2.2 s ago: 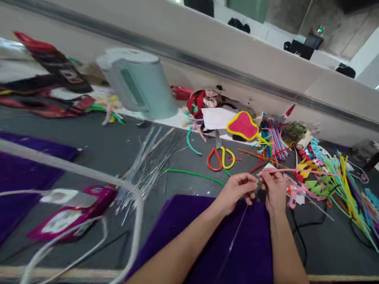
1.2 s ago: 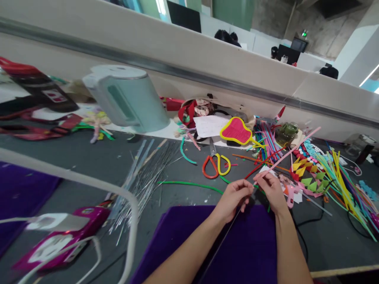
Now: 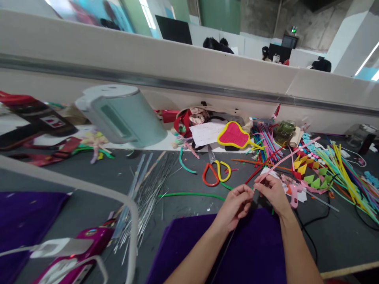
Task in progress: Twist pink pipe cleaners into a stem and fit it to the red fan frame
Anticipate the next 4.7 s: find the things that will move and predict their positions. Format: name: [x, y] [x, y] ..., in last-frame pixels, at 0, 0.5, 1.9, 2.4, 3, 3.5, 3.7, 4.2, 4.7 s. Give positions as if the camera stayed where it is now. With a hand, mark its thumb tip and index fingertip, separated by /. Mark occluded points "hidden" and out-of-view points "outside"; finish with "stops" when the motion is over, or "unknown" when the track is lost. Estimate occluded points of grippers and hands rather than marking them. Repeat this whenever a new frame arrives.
pink pipe cleaner: [284, 160] [276, 163] [266, 162] [301, 177] [216, 159] [243, 165] [260, 168] [246, 244] [271, 241]
thin silver wire: [230, 239] [229, 241] [231, 240] [231, 239] [228, 243] [219, 248] [217, 252] [220, 252] [221, 255]
left hand: [255, 194]/[250, 194] [255, 190]/[251, 193] [253, 193]/[250, 199] [244, 185]/[243, 188] [253, 197]/[253, 199] [243, 193]/[244, 193] [235, 189]/[238, 189] [230, 184]/[234, 186] [235, 186]/[239, 187]
right hand: [255, 185]/[255, 183] [254, 186]/[254, 184] [255, 179]/[255, 187] [253, 185]/[250, 188] [245, 186]/[252, 192] [240, 177]/[247, 182] [245, 177]/[250, 185] [235, 198]/[228, 193] [234, 189]/[235, 184]

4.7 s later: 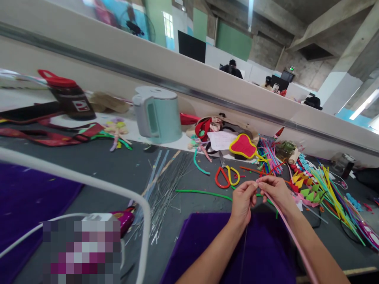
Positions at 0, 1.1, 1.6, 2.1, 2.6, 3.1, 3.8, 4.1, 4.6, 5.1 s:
pink pipe cleaner: [286, 225] [282, 236] [295, 244] [300, 253] [309, 251] [309, 248] [306, 254] [311, 258] stops
thin silver wire: [246, 237] [257, 257] [269, 264] [281, 272] [296, 281] outside [285, 275] outside hidden hidden
left hand: [258, 183]/[258, 186] [270, 198]/[275, 199] [287, 210]/[282, 205] [289, 212]/[289, 209] [302, 227]/[298, 225] [304, 227]/[298, 224] [296, 221]/[294, 223] [303, 236]/[305, 238] [293, 222]/[287, 223] [295, 222]/[294, 221]
right hand: [259, 184]/[257, 183] [275, 185]/[272, 189] [284, 196]/[281, 201] [293, 200]/[288, 204] [303, 208]/[296, 210] [302, 207]/[295, 210] [295, 206]/[292, 213] [304, 218]/[299, 225] [291, 211]/[288, 217] [296, 210]/[291, 215]

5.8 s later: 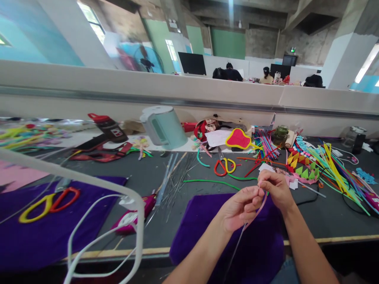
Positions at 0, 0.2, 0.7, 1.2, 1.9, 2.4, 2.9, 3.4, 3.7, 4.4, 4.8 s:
pink pipe cleaner: [262, 205] [265, 209] [263, 221] [264, 208] [264, 221] [283, 231] outside outside outside outside outside
thin silver wire: [241, 237] [236, 242] [214, 229] [240, 242] [217, 235] [247, 253] outside outside outside outside outside
left hand: [260, 192]/[262, 196] [258, 188]/[258, 192] [256, 188]/[260, 186] [261, 200]/[266, 202] [257, 192]/[259, 192] [264, 205]/[263, 208] [271, 243]/[268, 242] [269, 279]/[260, 263] outside/[264, 270] outside [269, 281]/[277, 275]
right hand: [260, 184]/[260, 187] [257, 182]/[258, 187] [258, 181]/[256, 185] [261, 187]/[262, 192] [259, 184]/[258, 190] [267, 197]/[268, 204] [270, 234]/[271, 235] [268, 259]/[265, 250] [272, 263]/[269, 263] [275, 283]/[273, 275] [274, 263]/[271, 257]

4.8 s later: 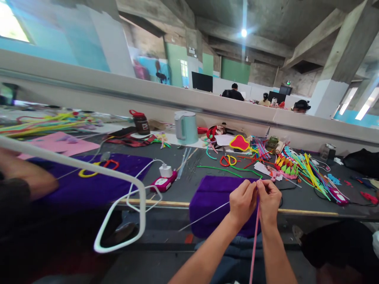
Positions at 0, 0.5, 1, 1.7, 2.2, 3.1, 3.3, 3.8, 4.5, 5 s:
pink pipe cleaner: [257, 225] [262, 218] [263, 231] [296, 204] [240, 164] [263, 190] [278, 191] [290, 203] [285, 240] [257, 237]
thin silver wire: [210, 213] [234, 222] [211, 215] [255, 200] [249, 184] [285, 225] [286, 225] [283, 227] hidden hidden
left hand: [256, 189]/[260, 189] [259, 193]/[257, 195] [258, 193]/[260, 197] [259, 179]/[258, 178] [243, 161]/[242, 163] [252, 192]/[250, 190] [252, 194]/[250, 191] [252, 196]/[250, 193] [253, 197]/[252, 195] [254, 198]/[254, 199]
right hand: [259, 181]/[258, 185] [260, 187]/[259, 189] [261, 185]/[260, 188] [257, 180]/[256, 183] [256, 189]/[250, 184] [259, 202]/[253, 195] [257, 205]/[252, 197] [257, 206]/[250, 200] stops

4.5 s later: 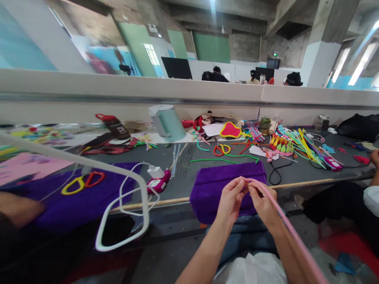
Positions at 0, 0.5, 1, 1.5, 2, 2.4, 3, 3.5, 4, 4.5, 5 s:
pink pipe cleaner: [281, 215] [254, 218] [256, 221] [263, 215] [259, 173] [257, 176] [215, 208] [212, 199] [249, 181] [220, 183] [235, 187]
thin silver wire: hidden hidden hidden hidden hidden hidden hidden hidden hidden [248, 180] [271, 189]
left hand: [245, 182]/[245, 180] [246, 182]/[247, 184] [247, 182]/[246, 183] [252, 180]/[252, 179] [260, 177]/[258, 181] [257, 179]/[254, 184] [254, 177]/[252, 178] [252, 181]/[251, 181] [252, 181]/[250, 182] [224, 157]/[222, 161] [235, 167]/[233, 169]
right hand: [252, 187]/[245, 184] [249, 188]/[245, 187] [248, 188]/[248, 189] [254, 178]/[253, 179] [262, 170]/[259, 172] [261, 173]/[260, 176] [254, 179]/[254, 181] [252, 182]/[253, 185] [252, 183]/[252, 184] [260, 191]/[260, 193] [269, 184]/[268, 177]

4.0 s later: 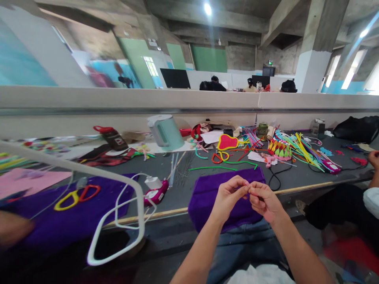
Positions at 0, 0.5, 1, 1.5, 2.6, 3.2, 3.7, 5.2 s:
pink pipe cleaner: [248, 188] [219, 191] [235, 195] [250, 211] [262, 201] [249, 170] [240, 162] [235, 162]
thin silver wire: hidden [247, 187] [271, 195] [290, 229] hidden hidden [245, 135] [247, 134]
left hand: [251, 188]/[248, 189] [223, 165]/[220, 169] [234, 174]/[233, 177] [253, 183]/[252, 185] [247, 185]/[248, 188] [236, 156]/[236, 160] [230, 150]/[232, 154] [228, 156]/[228, 159]
right hand: [250, 190]/[251, 191] [260, 198]/[259, 200] [268, 190]/[267, 183] [258, 195]/[251, 189] [252, 182]/[252, 184] [238, 156]/[237, 157] [233, 148]/[234, 150] [230, 156]/[230, 158]

